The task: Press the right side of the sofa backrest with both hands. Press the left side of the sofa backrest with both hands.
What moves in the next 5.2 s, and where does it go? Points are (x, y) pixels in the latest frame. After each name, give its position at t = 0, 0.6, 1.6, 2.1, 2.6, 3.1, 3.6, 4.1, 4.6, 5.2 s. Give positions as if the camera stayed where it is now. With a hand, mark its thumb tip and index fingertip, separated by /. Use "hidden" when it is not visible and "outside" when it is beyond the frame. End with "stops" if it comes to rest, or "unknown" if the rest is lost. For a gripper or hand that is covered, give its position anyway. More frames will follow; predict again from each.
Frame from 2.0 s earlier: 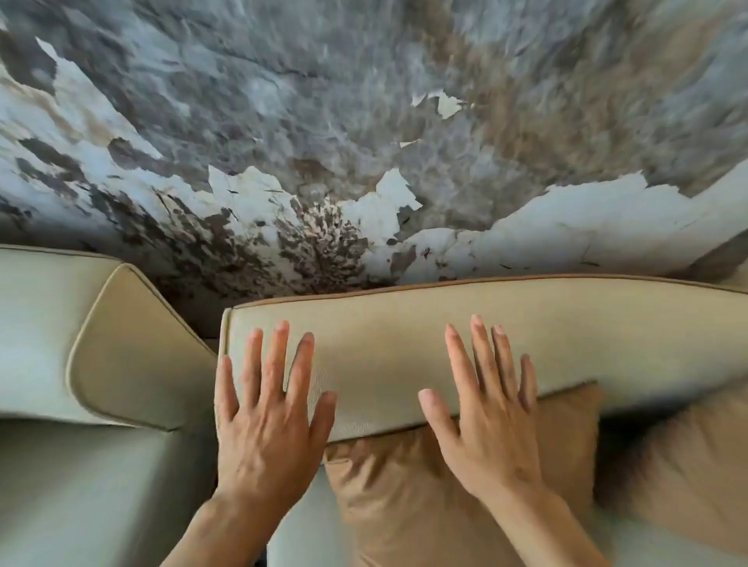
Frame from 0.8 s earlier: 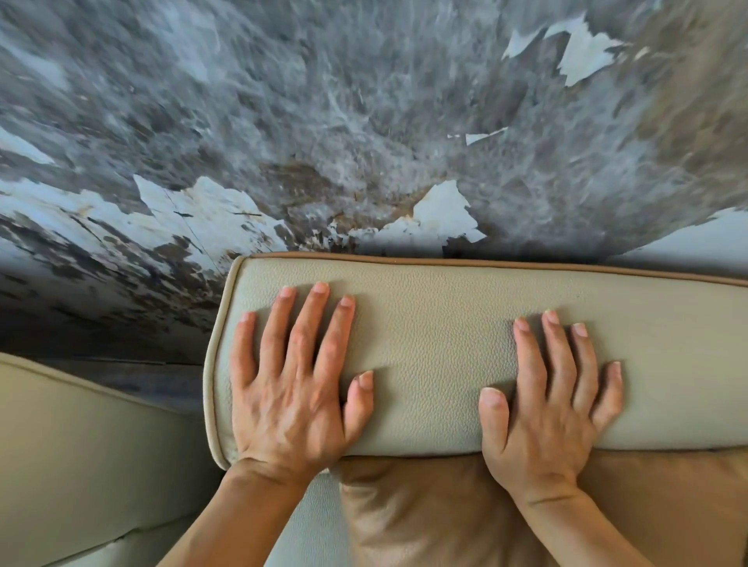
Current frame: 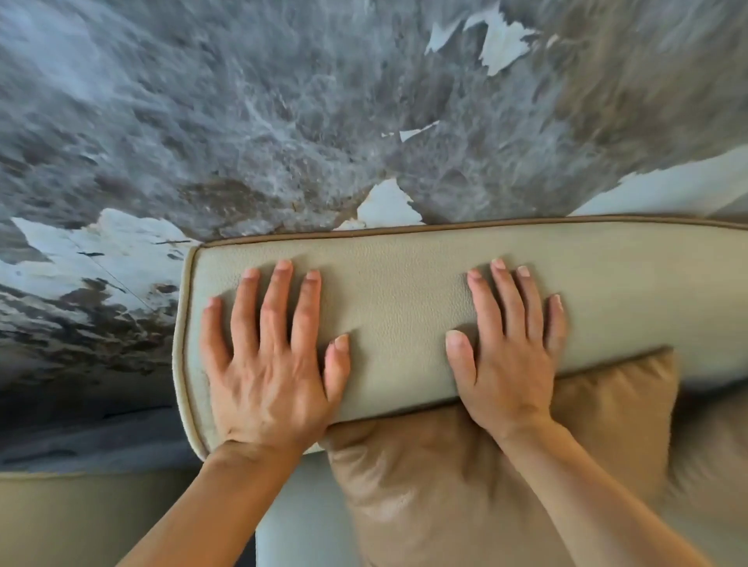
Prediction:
beige rounded chaise sofa section: (514, 374) (387, 431) stops
beige sofa section with curved armrest: (70, 520) (70, 520) (70, 520) (70, 520) (70, 520) (70, 520) outside outside outside outside

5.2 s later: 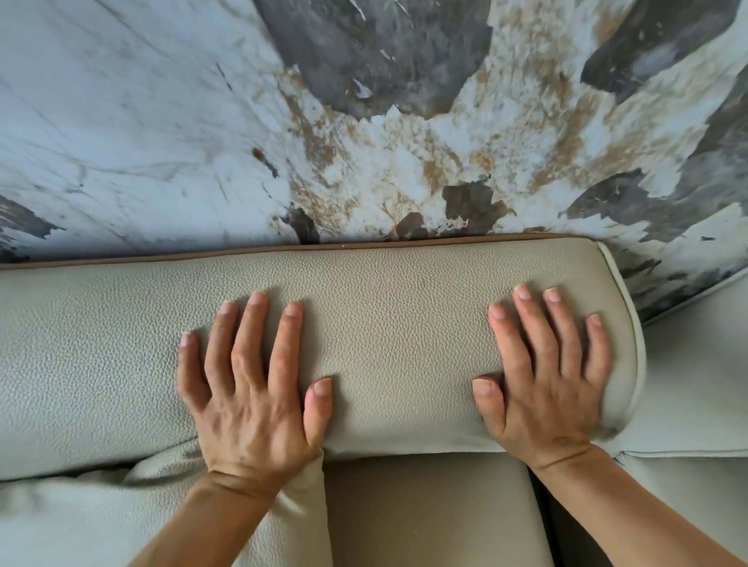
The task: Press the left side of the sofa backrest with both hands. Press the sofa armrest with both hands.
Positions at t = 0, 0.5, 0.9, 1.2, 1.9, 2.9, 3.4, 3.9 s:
beige sofa section with curved armrest: (316, 409) outside stops
left hand: (319, 364)/(282, 297) (319, 500)/(268, 375) unknown
right hand: (482, 363)/(502, 292) (537, 464)/(557, 357) unknown

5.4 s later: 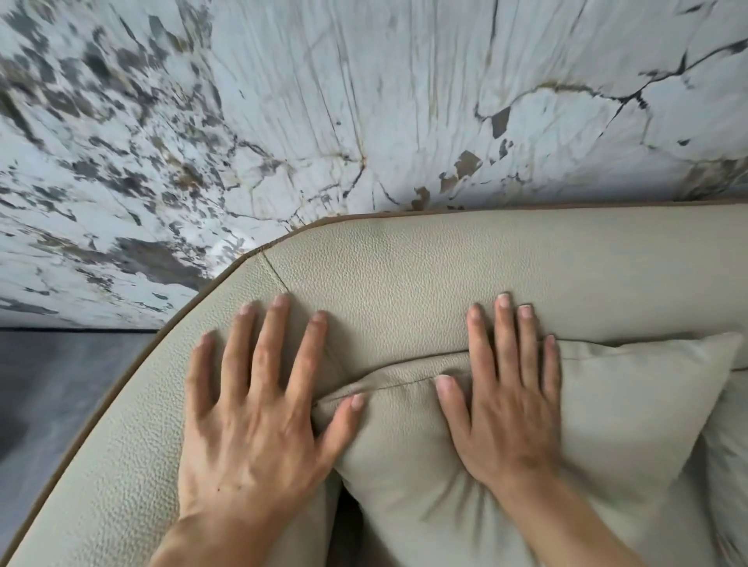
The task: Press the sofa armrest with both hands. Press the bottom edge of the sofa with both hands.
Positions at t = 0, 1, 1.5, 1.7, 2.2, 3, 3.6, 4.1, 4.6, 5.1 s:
beige sofa section with curved armrest: (491, 374) (509, 354) (596, 541) stops
left hand: (352, 394)/(308, 319) (350, 298)/(318, 240) (306, 393)/(267, 266) unknown
right hand: (443, 368)/(478, 305) (432, 295)/(468, 242) (527, 399)/(563, 280) unknown

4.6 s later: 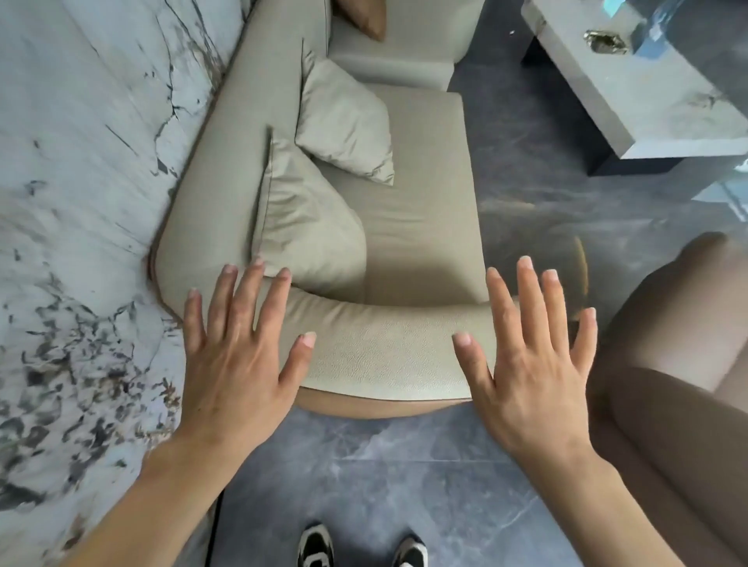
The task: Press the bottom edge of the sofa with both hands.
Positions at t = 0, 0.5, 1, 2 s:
beige sofa section with curved armrest: (374, 234) (374, 234) (377, 285) (381, 221)
left hand: (306, 331)/(279, 270) (335, 355)/(323, 324) (331, 345)/(327, 321) (345, 257)/(341, 240)
right hand: (462, 327)/(497, 273) (400, 364)/(416, 333) (404, 354)/(415, 325) (410, 264)/(420, 244)

